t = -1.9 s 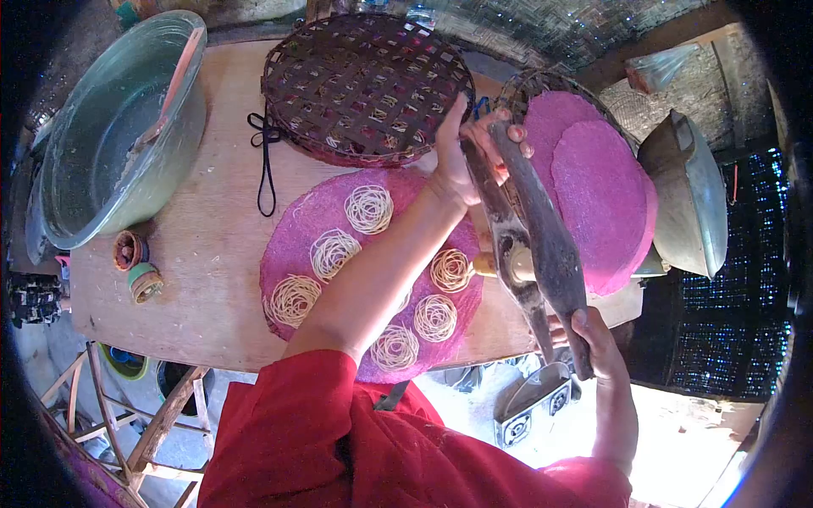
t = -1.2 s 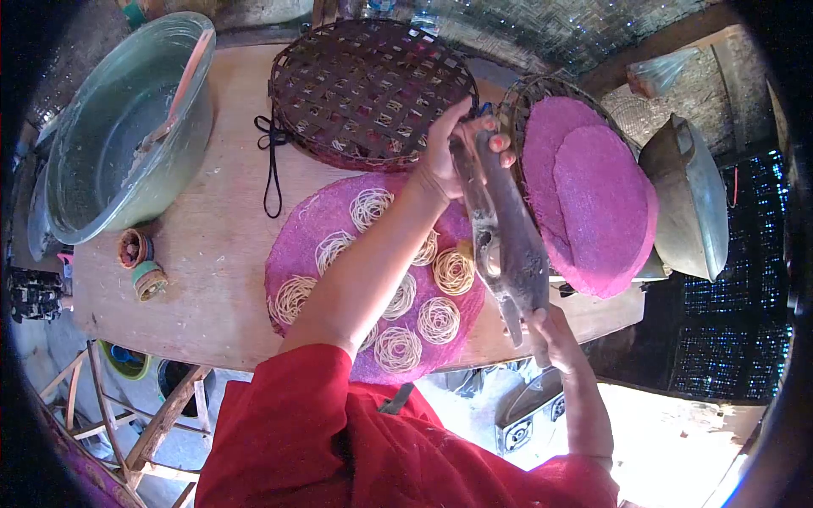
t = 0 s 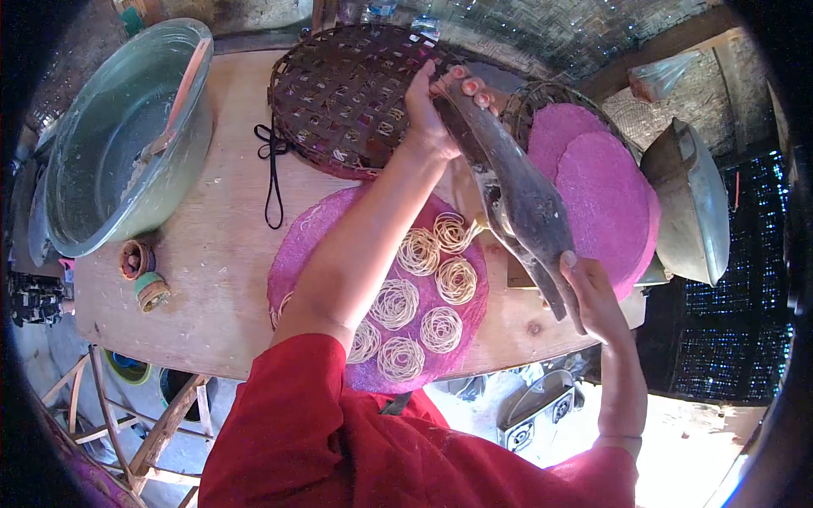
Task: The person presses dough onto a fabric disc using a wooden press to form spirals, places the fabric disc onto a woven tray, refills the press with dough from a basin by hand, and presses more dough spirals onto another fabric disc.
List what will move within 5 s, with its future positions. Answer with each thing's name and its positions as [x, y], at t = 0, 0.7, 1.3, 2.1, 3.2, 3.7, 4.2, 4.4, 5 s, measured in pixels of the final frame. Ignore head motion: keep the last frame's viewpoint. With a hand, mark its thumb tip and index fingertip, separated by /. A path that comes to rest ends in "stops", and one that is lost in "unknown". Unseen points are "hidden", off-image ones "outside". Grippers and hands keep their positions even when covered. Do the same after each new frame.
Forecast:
wooden press half with white plunger: [527, 203] [480, 214] [395, 157] [176, 251] [155, 273] stops
wooden press half with brass cylinder: [498, 213] [456, 221] [323, 280] [191, 287] [162, 314] stops
pink fabric disc covered with dough spirals: [377, 287] [377, 287] [377, 287] [377, 287] [382, 287] [390, 301] [407, 122] [391, 78] [380, 90]
left hand: [438, 58]/[452, 74] [418, 82]/[423, 103] unknown
right hand: [568, 254]/[546, 284] [504, 267]/[500, 280] [556, 293]/[493, 272] [489, 293]/[497, 278] [489, 293]/[485, 298] [512, 295]/[510, 293] [549, 67]/[559, 83] [488, 33]/[498, 43] [460, 60]/[466, 60]

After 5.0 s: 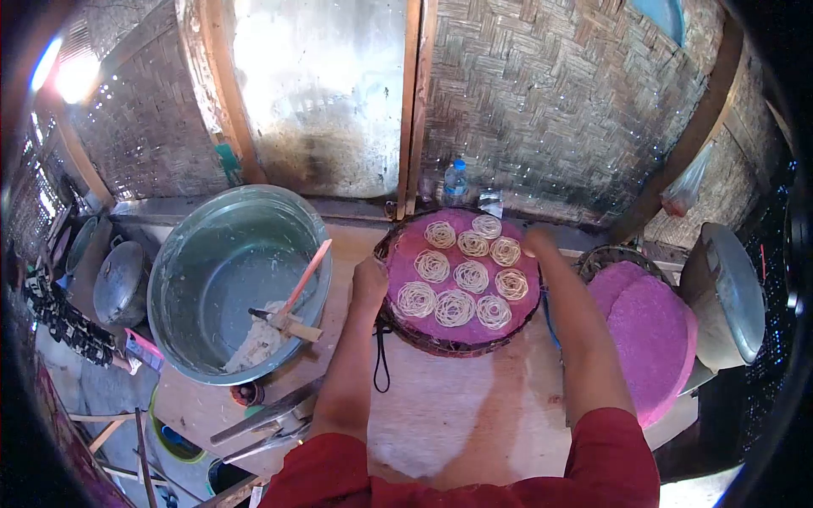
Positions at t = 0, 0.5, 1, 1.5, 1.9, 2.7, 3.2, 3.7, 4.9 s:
small green cup: [258, 411] [258, 411] [255, 413] [252, 416] [250, 417] [200, 469] [383, 349] [387, 281] [387, 281]
small brown cup: [246, 391] [246, 391] [232, 389] [217, 387] [353, 353] [470, 342] [473, 339] stops
small tan cup: [264, 425] [264, 425] [264, 425] [253, 429] [253, 423] [206, 471] [391, 343] [394, 257] [514, 231]
small dark cup: hidden hidden hidden hidden hidden [213, 467] [386, 351] [392, 254] [434, 204]
left hand: [380, 266]/[377, 265] [427, 453]/[431, 440] [246, 458]/[234, 453] [260, 438]/[241, 430] [265, 436]/[237, 418] [216, 474]/[198, 467] [413, 458]/[385, 427] [439, 457]/[434, 439] [444, 455]/[443, 436]
right hand: [525, 244]/[529, 241] [346, 358]/[361, 357] [218, 408]/[220, 405] [224, 410]/[221, 403] [352, 366]/[351, 356] [414, 382]/[411, 370] [395, 338]/[389, 336] [407, 250]/[406, 241] [446, 204]/[454, 202]

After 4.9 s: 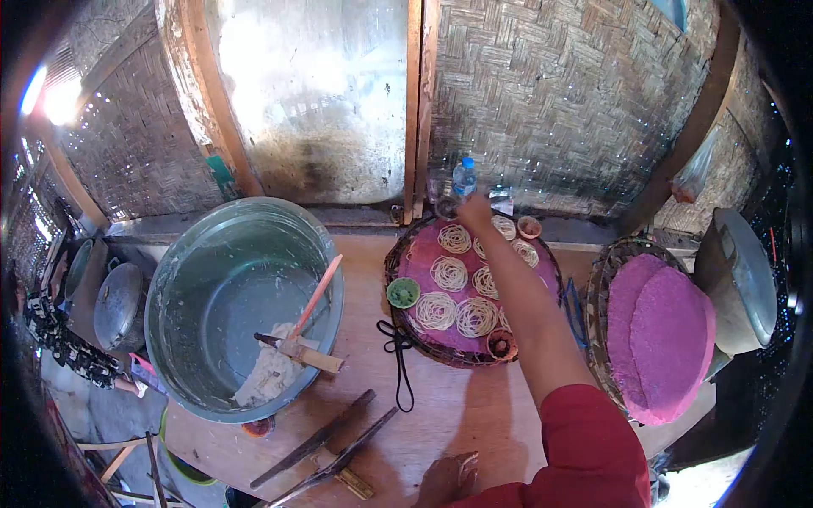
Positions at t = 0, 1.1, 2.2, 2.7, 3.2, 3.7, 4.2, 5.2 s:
dark woven bamboo tray: [648, 326] [647, 331] [642, 330] [493, 275] [467, 271] [484, 274] [490, 280] [479, 281]
pink fabric disc: [669, 340] [669, 340] [659, 343] [505, 279] [480, 270] [496, 274] [501, 279] [576, 279]
pink fabric disc: [626, 292] [626, 292] [625, 354] [459, 327] [444, 321] [466, 328] [465, 329] [464, 294]
small dark cup: [447, 207] [507, 245] [507, 245] hidden hidden hidden hidden hidden
left hand: [476, 471]/[473, 452] [604, 336]/[596, 321] [585, 319]/[577, 305] [375, 301]/[372, 283] [362, 295]/[354, 278] [389, 297]/[381, 281] [405, 303]/[393, 287] [410, 294]/[403, 291]
right hand: [458, 205]/[466, 203] [695, 382]/[698, 377] [706, 382]/[705, 375] [593, 308]/[599, 299] [563, 305]/[574, 294] [569, 304]/[580, 294] [571, 305]/[581, 293] [656, 287]/[659, 283]

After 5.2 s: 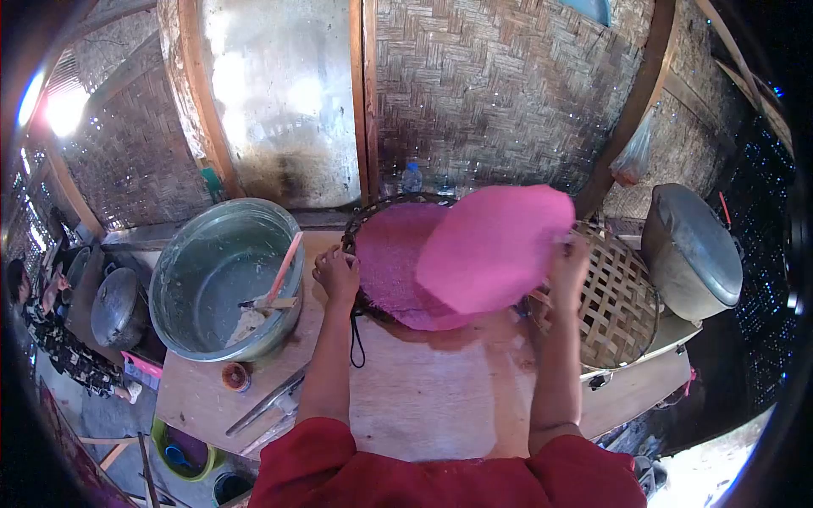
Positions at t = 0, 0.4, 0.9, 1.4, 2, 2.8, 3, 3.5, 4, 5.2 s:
wooden press half with white plunger: [271, 399] [271, 399] [271, 399] [271, 399] [271, 399] [271, 399] [271, 399] [271, 399] [282, 391] [413, 425]
wooden press half with brass cylinder: [282, 427] [282, 427] [282, 427] [282, 427] [282, 427] [282, 427] [282, 427] [282, 427] [300, 425] [395, 455]
pink fabric disc: [495, 248] [569, 292] [565, 297] [565, 297] [565, 297] [565, 297] [565, 297] hidden hidden hidden
pink fabric disc: [400, 264] [436, 265] [476, 265] [431, 389] [535, 323] [569, 299] stops
pink fabric disc: [404, 273] [438, 274] [485, 279] [424, 395] [431, 410] [437, 421] [449, 416] [454, 413] [433, 419] [433, 419]
left hand: [357, 265]/[351, 262] [387, 227]/[384, 229] [382, 273]/[382, 254] [303, 403]/[300, 397] [409, 451]/[406, 424] [447, 489]/[462, 465] [473, 477]/[480, 451] [269, 448]/[263, 442] [231, 438]/[238, 424] [300, 365]/[323, 379]
right hand: [559, 241]/[563, 238] [630, 305]/[643, 301] [568, 344]/[562, 320] [443, 468]/[440, 454] [618, 338]/[616, 325] [578, 359]/[599, 337] [468, 432]/[477, 405] [483, 427]/[484, 399] [439, 448]/[432, 421] [449, 443]/[446, 470]

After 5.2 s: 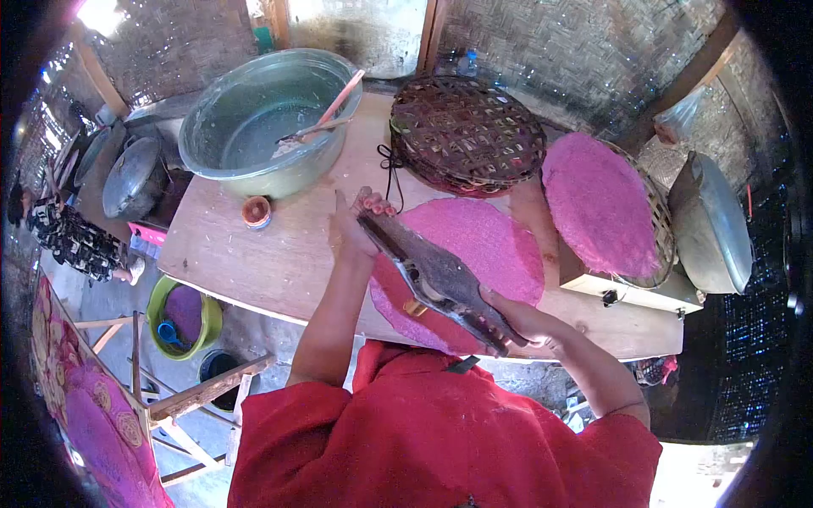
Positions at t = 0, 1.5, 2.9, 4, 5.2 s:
wooden press half with white plunger: [442, 273] [410, 273] [500, 298] [427, 304] [239, 221]
wooden press half with brass cylinder: [426, 292] [401, 291] [485, 309] [436, 328] [278, 242]
left hand: [339, 186]/[361, 202] [291, 188]/[314, 203] [399, 204]/[416, 226] [434, 344]/[433, 333] [244, 212]/[245, 208]
right hand: [484, 289]/[470, 329] [460, 285]/[454, 326] [542, 318]/[540, 359] [489, 261]/[494, 281] [476, 311]/[468, 299]

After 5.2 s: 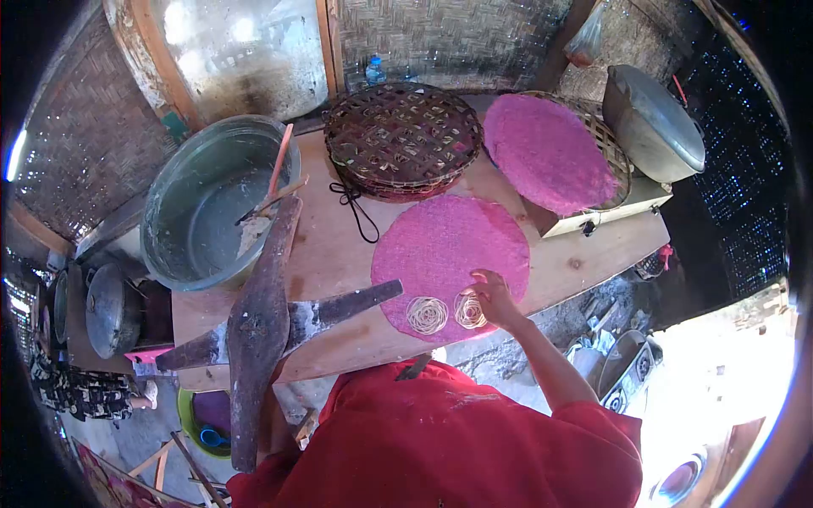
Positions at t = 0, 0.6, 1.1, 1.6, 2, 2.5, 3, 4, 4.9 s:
wooden press half with white plunger: [259, 324] [250, 329] [143, 281] [70, 164] [112, 196] stops
wooden press half with brass cylinder: [299, 323] [275, 329] [238, 293] [107, 222] [89, 183] [150, 162] [153, 164] [180, 167] [158, 151]
pink fabric disc: [450, 268] [442, 269] [427, 267] stops
wooden-handled knife: [273, 199] [273, 199] [273, 199] [273, 199] [251, 210] [250, 210] [249, 243] [208, 138] [185, 91]
left hand: [260, 314]/[257, 309] [273, 317]/[270, 308] [261, 306]/[259, 285] [113, 221]/[116, 196] [106, 171]/[104, 164] [165, 160]/[152, 146] [139, 167]/[145, 152] [191, 163]/[180, 155] [172, 147]/[157, 139]
right hand: [482, 293]/[471, 287] [492, 290]/[485, 271] [166, 379]/[117, 345] outside [242, 199]/[254, 193] [245, 203]/[247, 200] [235, 241]/[227, 246] [184, 161]/[178, 144] [197, 120]/[162, 89]

